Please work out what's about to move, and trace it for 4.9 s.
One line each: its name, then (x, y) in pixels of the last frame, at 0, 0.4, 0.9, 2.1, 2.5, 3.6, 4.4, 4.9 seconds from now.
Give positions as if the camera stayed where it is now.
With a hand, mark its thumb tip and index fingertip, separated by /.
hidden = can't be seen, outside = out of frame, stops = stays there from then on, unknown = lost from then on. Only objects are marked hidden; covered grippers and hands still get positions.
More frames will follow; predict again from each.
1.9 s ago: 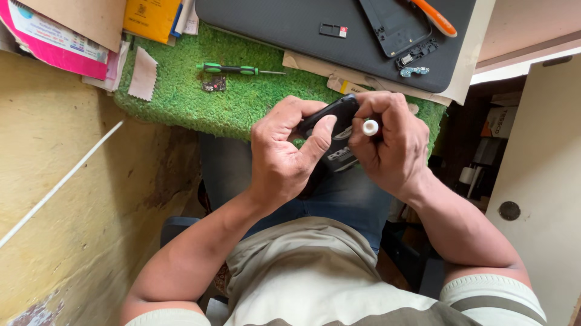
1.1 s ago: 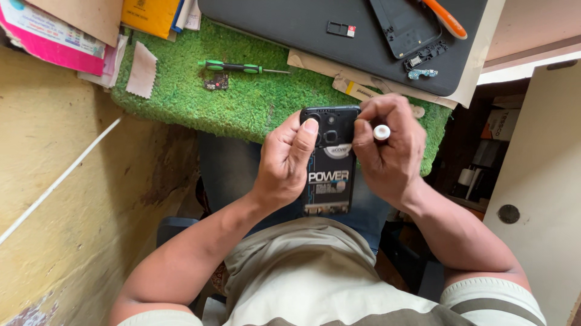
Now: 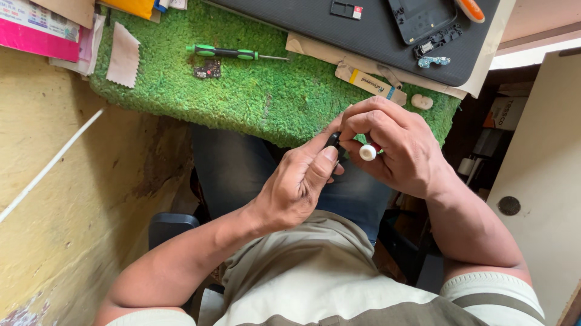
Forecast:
black smartphone with exposed battery: (334, 152) (335, 152) (334, 160) (308, 206) (306, 207) (304, 202) (294, 210) (290, 212)
red and white screwdriver: (369, 151) (371, 155) (381, 147) (348, 162) (345, 164) (317, 165) (301, 181) (294, 189)
left hand: (331, 151)/(341, 115) (335, 155)/(345, 116) (328, 158)/(344, 129) (300, 155)/(335, 163) (299, 157)/(334, 164) (294, 157)/(327, 161) (287, 168)/(316, 175) (282, 174)/(309, 178)
right hand: (343, 145)/(350, 132) (344, 147)/(349, 137) (339, 152)/(343, 142) (343, 166)/(361, 150) (340, 168)/(359, 154) (317, 168)/(322, 157) (295, 183)/(298, 178) (293, 187)/(291, 181)

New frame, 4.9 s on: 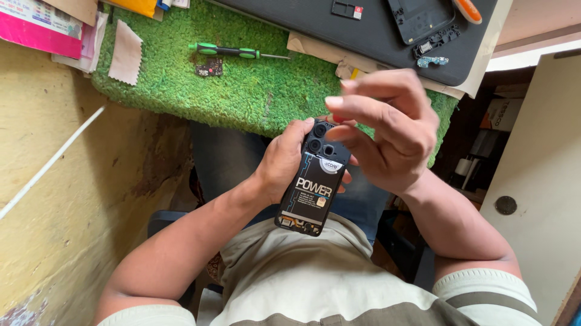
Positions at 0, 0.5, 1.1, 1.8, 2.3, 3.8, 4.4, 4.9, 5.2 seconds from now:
black smartphone with exposed battery: (314, 178) (309, 183) (302, 188) (304, 169) (313, 129) (299, 124) stops
red and white screwdriver: (339, 117) (328, 125) (354, 132) (376, 138) (361, 156) (369, 66) (371, 41) (333, 104) (308, 126)
left hand: (306, 117)/(345, 128) (304, 125)/(341, 140) (297, 132)/(331, 152) (288, 125)/(315, 107) (277, 131)/(256, 86) (290, 147)/(274, 112) (295, 138)/(278, 102) (286, 136)/(281, 115) (283, 134)/(280, 114)
right hand: (336, 117)/(337, 98) (330, 128)/(324, 116) (311, 141)/(312, 135) (342, 142)/(351, 118) (334, 165)/(337, 126) (351, 65)/(355, 63) (369, 48)/(368, 41) (323, 102)/(324, 96) (299, 127)/(296, 116)

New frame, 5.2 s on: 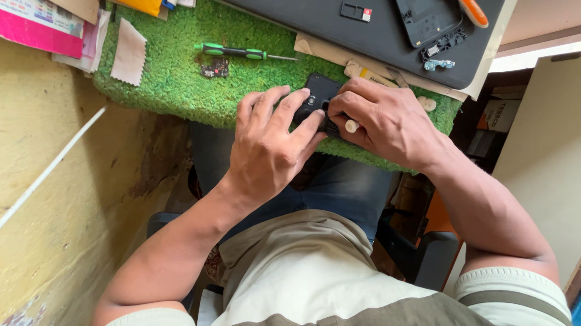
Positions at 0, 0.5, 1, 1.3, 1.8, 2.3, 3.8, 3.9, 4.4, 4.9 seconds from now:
red and white screwdriver: (352, 126) (354, 128) (418, 87) (421, 91) (402, 106) (401, 107) (351, 120) (349, 121) (348, 121) (357, 122)
left hand: (318, 135)/(317, 109) (320, 138)/(320, 112) (326, 140)/(327, 116) (326, 137)/(330, 114) (328, 140)/(332, 115) (318, 138)/(329, 116) (326, 139)/(323, 117) stops
right hand: (338, 126)/(337, 112) (354, 132)/(336, 113) (415, 109)/(406, 43) (435, 86)/(453, 57) (408, 105)/(430, 91) (402, 108)/(425, 93) (341, 122)/(347, 88) (341, 124)/(345, 94) (339, 120)/(342, 91) (340, 122)/(362, 95)

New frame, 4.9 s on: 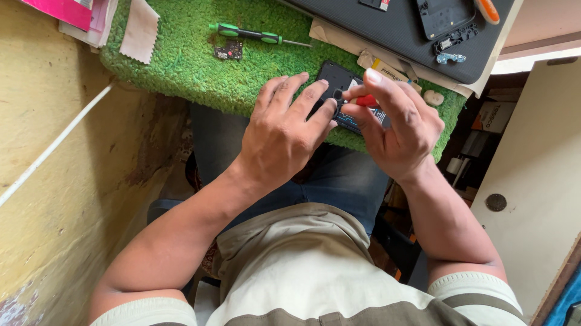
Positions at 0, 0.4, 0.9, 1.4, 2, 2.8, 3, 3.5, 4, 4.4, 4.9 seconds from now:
red and white screwdriver: (365, 101) (365, 101) (364, 102) (356, 102) (460, 43) (441, 8) (415, 39) (340, 81) (407, 42) (404, 46) (373, 40)
left hand: (332, 121)/(330, 99) (331, 122)/(331, 99) (333, 123)/(332, 100) (332, 122)/(333, 101) (333, 124)/(331, 101) (331, 125)/(313, 87) (329, 124)/(317, 87) (328, 125)/(318, 86) (329, 123)/(319, 86) (332, 122)/(324, 86) (330, 123)/(326, 85)
right hand: (347, 102)/(372, 72) (357, 105)/(372, 83) (352, 113)/(368, 88) (361, 96)/(357, 83) (443, 46)/(456, 29) (443, 19)/(449, 10) (402, 51)/(409, 45) (334, 87)/(333, 72) (397, 66)/(394, 15) (400, 45)/(425, 3) (369, 43)/(391, 7)

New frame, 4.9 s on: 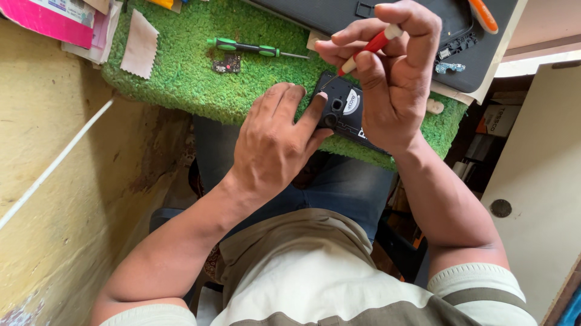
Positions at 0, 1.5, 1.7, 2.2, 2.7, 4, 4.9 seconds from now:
red and white screwdriver: (367, 52) (366, 51) (366, 52) (346, 81) (346, 86) (350, 75) (445, 12)
left hand: (327, 132)/(323, 95) (328, 132)/(323, 95) (328, 132)/(323, 95) (332, 130)/(308, 99) (331, 132)/(308, 99) (329, 131)/(308, 99) (332, 132)/(316, 97)
right hand: (363, 55)/(385, 20) (361, 53)/(378, 19) (361, 55)/(378, 23) (332, 87)/(345, 59) (339, 82)/(343, 68) (340, 81)/(352, 46) (443, 24)/(438, 18)

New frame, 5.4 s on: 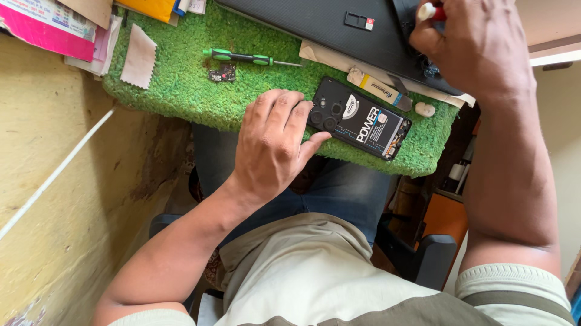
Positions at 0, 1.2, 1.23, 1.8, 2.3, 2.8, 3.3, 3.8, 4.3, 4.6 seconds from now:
red and white screwdriver: (433, 13) (380, 96) (375, 101) (357, 112) (373, 110) (422, 84) (413, 88) (406, 90) (397, 90) (400, 91)
left hand: (325, 137)/(308, 102) (329, 138)/(328, 93) (328, 139)/(330, 95) (328, 138)/(330, 99) (328, 139)/(331, 100) (325, 136)/(338, 108) (321, 136)/(341, 103) (323, 136)/(336, 100) (323, 136)/(338, 103) (323, 136)/(339, 103)
right hand: (437, 30)/(444, 15) (383, 92)/(377, 83) (378, 94)/(372, 84) (360, 108)/(352, 95) (373, 99)/(358, 84) (409, 86)/(443, 60) (402, 92)/(434, 71) (395, 94)/(425, 69) (385, 94)/(414, 72) (389, 94)/(415, 70)

